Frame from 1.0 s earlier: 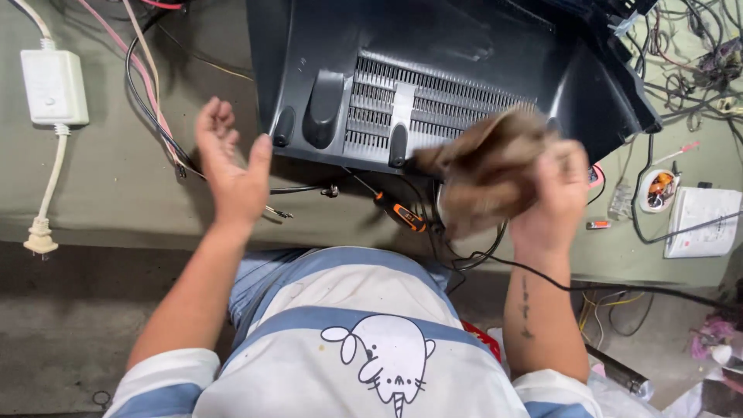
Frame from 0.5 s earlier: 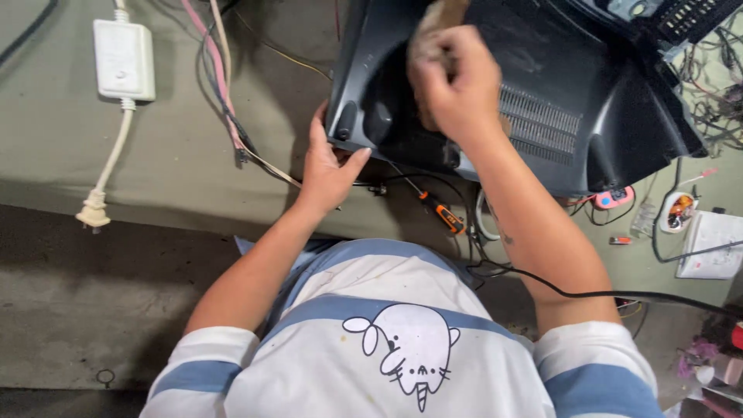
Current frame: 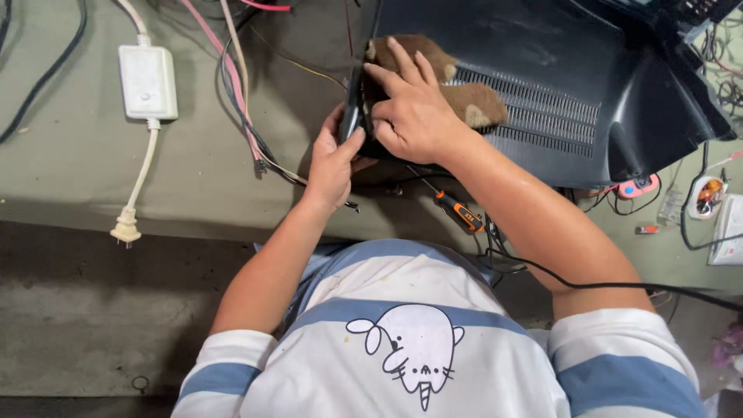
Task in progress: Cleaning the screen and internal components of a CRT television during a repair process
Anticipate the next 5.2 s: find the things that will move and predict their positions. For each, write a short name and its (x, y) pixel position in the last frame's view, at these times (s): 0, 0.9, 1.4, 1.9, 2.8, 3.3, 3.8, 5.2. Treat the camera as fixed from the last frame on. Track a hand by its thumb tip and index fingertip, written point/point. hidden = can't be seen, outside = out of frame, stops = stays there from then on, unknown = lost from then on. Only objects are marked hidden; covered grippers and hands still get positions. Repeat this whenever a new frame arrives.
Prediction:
brown spotted cleaning cloth: (439, 84) (429, 68) (454, 53) (427, 69) (445, 54) (429, 55) (435, 60) (444, 95)
black plastic TV back cover: (534, 81) (546, 91) (552, 92) (552, 73) (553, 70) (553, 74) (555, 74) (551, 56)
left hand: (360, 129)/(347, 105) (348, 127)/(341, 106) stops
right hand: (381, 124)/(381, 120) (371, 128)/(377, 119) (416, 104)/(414, 93) (373, 126)/(383, 116) (403, 123)/(409, 85) (375, 110)/(395, 92) (375, 115)/(394, 100) (460, 128)/(462, 129)

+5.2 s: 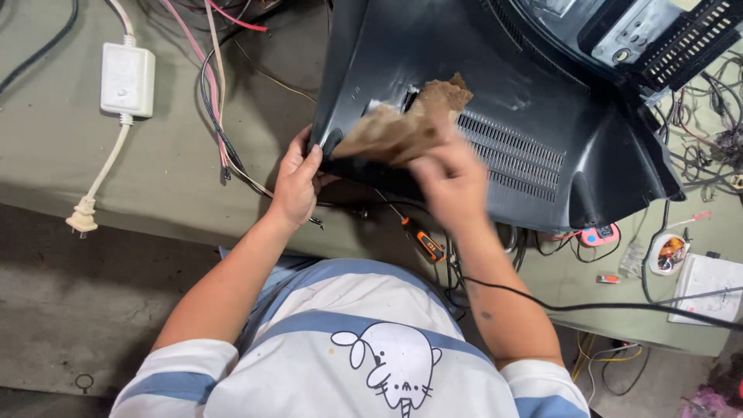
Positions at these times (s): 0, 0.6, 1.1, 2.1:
brown spotted cleaning cloth: (406, 125) (445, 106) (431, 129) (420, 104)
left hand: (317, 146)/(316, 126) (334, 153)/(317, 124) (331, 154)/(316, 125) (328, 155)/(319, 132)
right hand: (419, 158)/(421, 159) (426, 123)/(431, 104) (360, 171)/(379, 124) (330, 154)/(335, 141)

